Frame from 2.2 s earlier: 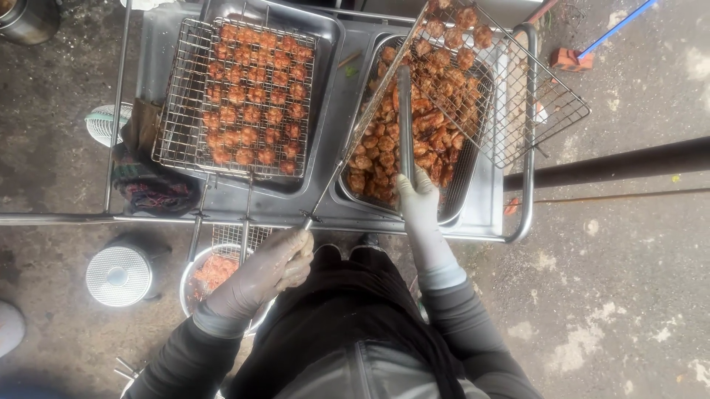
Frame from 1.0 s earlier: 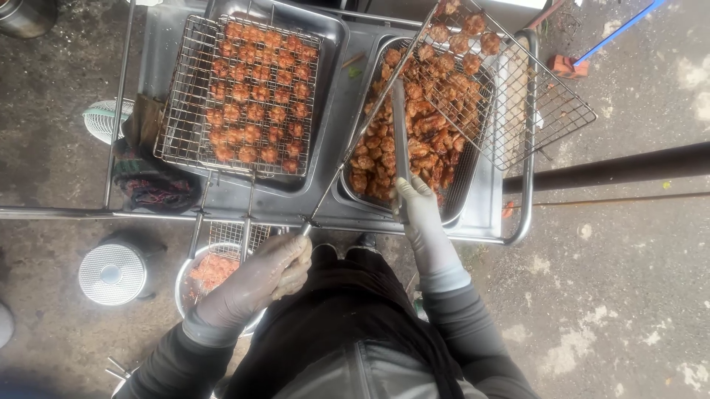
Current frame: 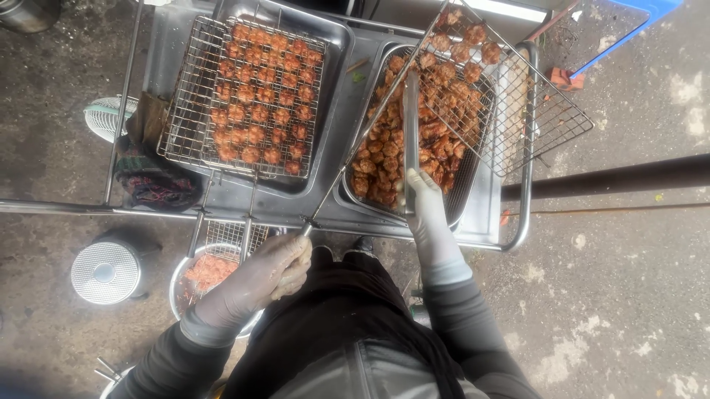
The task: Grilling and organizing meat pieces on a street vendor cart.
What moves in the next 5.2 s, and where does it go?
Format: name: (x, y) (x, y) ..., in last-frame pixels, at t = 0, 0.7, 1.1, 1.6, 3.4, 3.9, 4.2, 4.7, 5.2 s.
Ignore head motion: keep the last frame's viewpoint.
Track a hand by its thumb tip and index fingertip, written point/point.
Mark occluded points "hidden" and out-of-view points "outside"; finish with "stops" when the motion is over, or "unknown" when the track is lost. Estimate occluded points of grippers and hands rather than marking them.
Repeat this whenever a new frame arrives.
metal tongs: (410, 133) (408, 132) (420, 130) (517, 129) (576, 48) (662, 28) (595, 111) (556, 136) (536, 139)
hinged wire grill basket with a few meatballs: (458, 98) (455, 95) (453, 93) (444, 95) (414, 117) (409, 123) (408, 123) (418, 129) (409, 120)
left hand: (302, 234)/(294, 266) (300, 234)/(292, 267) (298, 233)/(292, 265) (289, 230)/(284, 262) (301, 253)/(296, 272) (313, 253)/(306, 275) (318, 252)/(312, 272) (324, 250)/(319, 273) (321, 244)/(316, 271)
right hand: (409, 168)/(406, 168) (402, 170)/(402, 159) (405, 187)/(413, 170) (520, 178)/(539, 156) (593, 70)/(592, 77) (621, 93)/(600, 97) (575, 142)/(559, 148) (549, 154)/(540, 164) (541, 170)/(525, 179)

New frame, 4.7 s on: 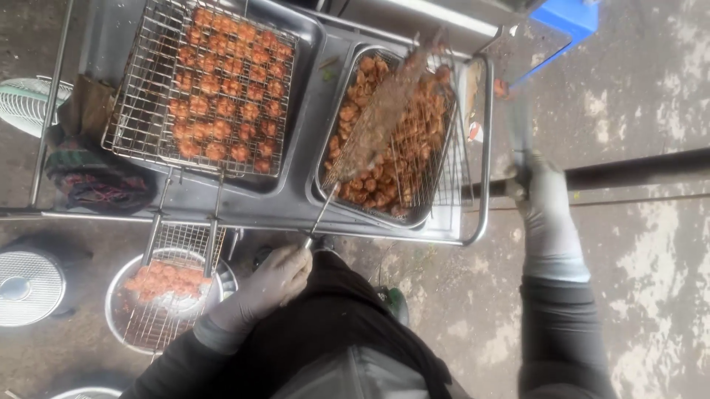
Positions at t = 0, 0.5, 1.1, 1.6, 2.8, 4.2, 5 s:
metal tongs: (520, 133) (504, 136) (500, 140) (485, 131) (471, 135) (460, 132) (451, 137)
left hand: (308, 247)/(303, 271) (305, 241)/(301, 269) (301, 241)/(295, 269) (299, 242)/(293, 269) (303, 242)/(296, 268) (302, 242)/(295, 267) (293, 238)/(288, 268)
right hand: (514, 149)/(506, 159) (508, 163)/(494, 172) (506, 209)/(521, 178) (501, 188)/(517, 159) (486, 190)/(502, 162) (457, 187)/(467, 161) (453, 197)/(458, 168)

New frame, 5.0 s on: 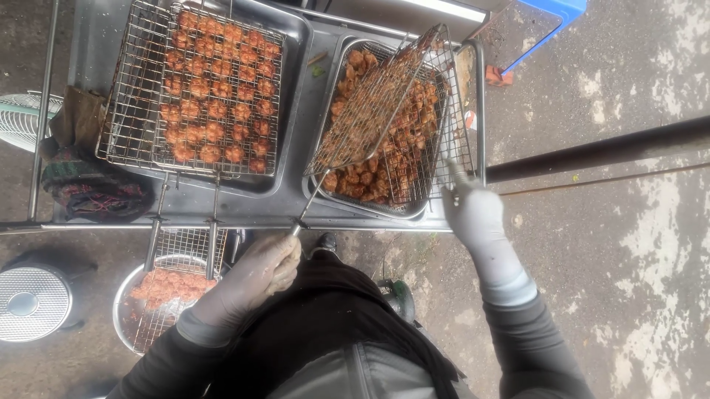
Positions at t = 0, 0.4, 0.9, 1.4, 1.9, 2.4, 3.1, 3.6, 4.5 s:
metal tongs: (442, 124) (446, 100) (445, 103) (447, 109) (445, 109) (443, 104) (413, 131) (459, 131) (459, 94)
left hand: (291, 233)/(287, 262) (281, 230)/(274, 262) (280, 226)/(276, 261) (277, 228)/(276, 259) (278, 229)/(276, 259) (277, 230)/(278, 258) (276, 228)/(275, 258) (268, 227)/(263, 260) (269, 229)/(269, 258)
right hand: (448, 183)/(451, 154) (454, 153)/(463, 124) (454, 158)/(463, 128) (451, 162)/(461, 133) (446, 161)/(455, 133) (441, 157)/(450, 127) (425, 171)/(428, 146) (456, 177)/(463, 151) (483, 137)/(483, 105)

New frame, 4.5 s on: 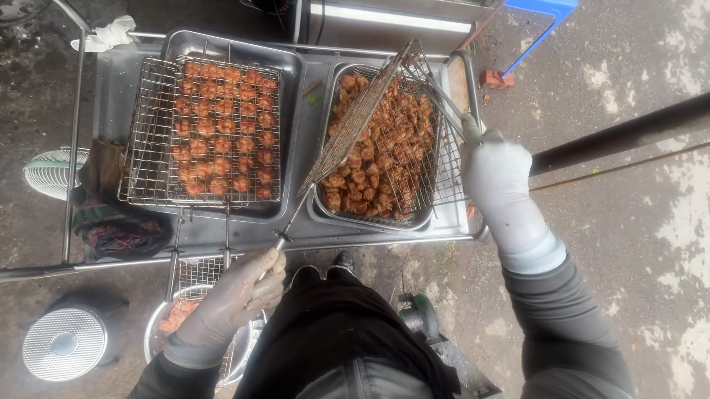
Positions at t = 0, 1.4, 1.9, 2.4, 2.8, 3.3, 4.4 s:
metal tongs: (444, 105) (428, 144) (405, 139) (404, 133) (437, 124) (438, 134) (439, 148)
hinged wire grill basket with a few meatballs: (385, 126) (391, 127) (401, 129) (398, 125) (399, 125) (397, 124) (391, 126)
right hand: (471, 143)/(468, 113) (450, 178)/(452, 151) (430, 168)/(425, 148) (428, 153)/(422, 142) (458, 156)/(458, 134) (457, 164)/(459, 142) (455, 168)/(448, 149)

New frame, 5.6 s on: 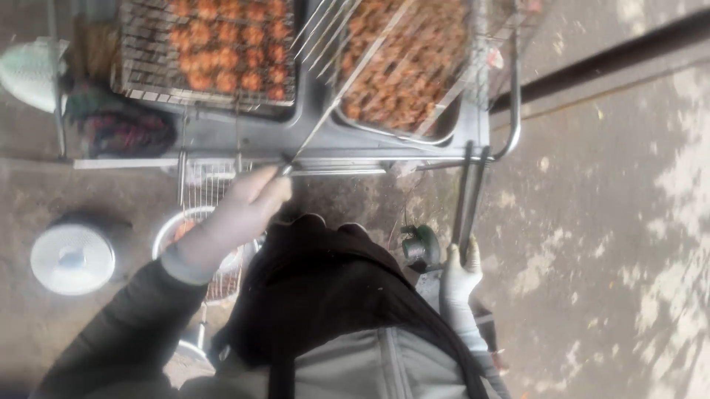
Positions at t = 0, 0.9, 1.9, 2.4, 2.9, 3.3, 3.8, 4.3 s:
metal tongs: (470, 202) (318, 169) outside outside outside outside (262, 370) (483, 199)
hinged wire grill basket with a few meatballs: (405, 39) hidden outside outside outside outside stops
wire grill basket full of meatballs: (231, 39) (231, 39) (231, 39) (231, 39) (231, 39) (231, 39) (231, 39) (210, 91)
left hand: (285, 184)/(285, 197) outside outside outside outside outside outside/(176, 398) (212, 249)/(209, 247)
right hand: (453, 245)/(472, 230) (339, 246)/(346, 214) outside outside/(242, 393) outside outside (323, 387)/(311, 365) (457, 274)/(456, 263)

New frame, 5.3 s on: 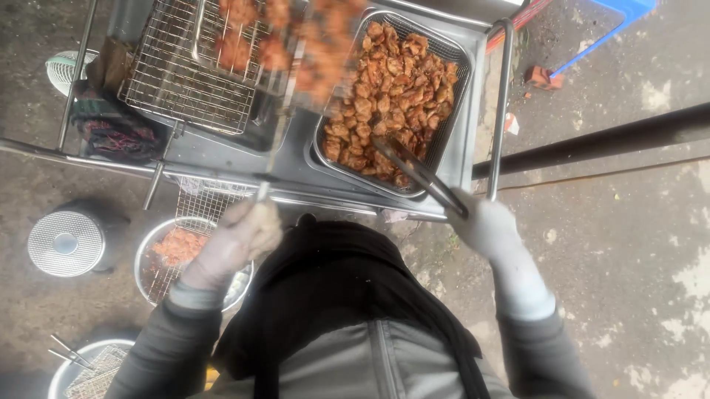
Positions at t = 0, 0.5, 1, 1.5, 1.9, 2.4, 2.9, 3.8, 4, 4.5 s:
metal tongs: (419, 175) (480, 171) (368, 177) (475, 113) (396, 124) (494, 72) (473, 96) (437, 91) (450, 100) (511, 52)
wire grill basket full of meatballs: (291, 39) (399, 104) (394, 111) (389, 98) (395, 89) (398, 93) (388, 102) stops
left hand: (265, 205)/(260, 229) (349, 211)/(343, 232) (351, 204)/(343, 224) (355, 201)/(350, 222) (365, 195)/(359, 219) (365, 198)/(360, 221) (358, 202)/(354, 225) (353, 193)/(352, 216) stops
right hand: (451, 205)/(451, 191) (457, 226)/(455, 220) (421, 209)/(417, 182) (472, 167)/(494, 145) (440, 168)/(440, 163) (465, 138)/(460, 141) (461, 127)/(465, 100) (448, 130)/(459, 103) (467, 113)/(484, 90) (476, 106)/(495, 84)

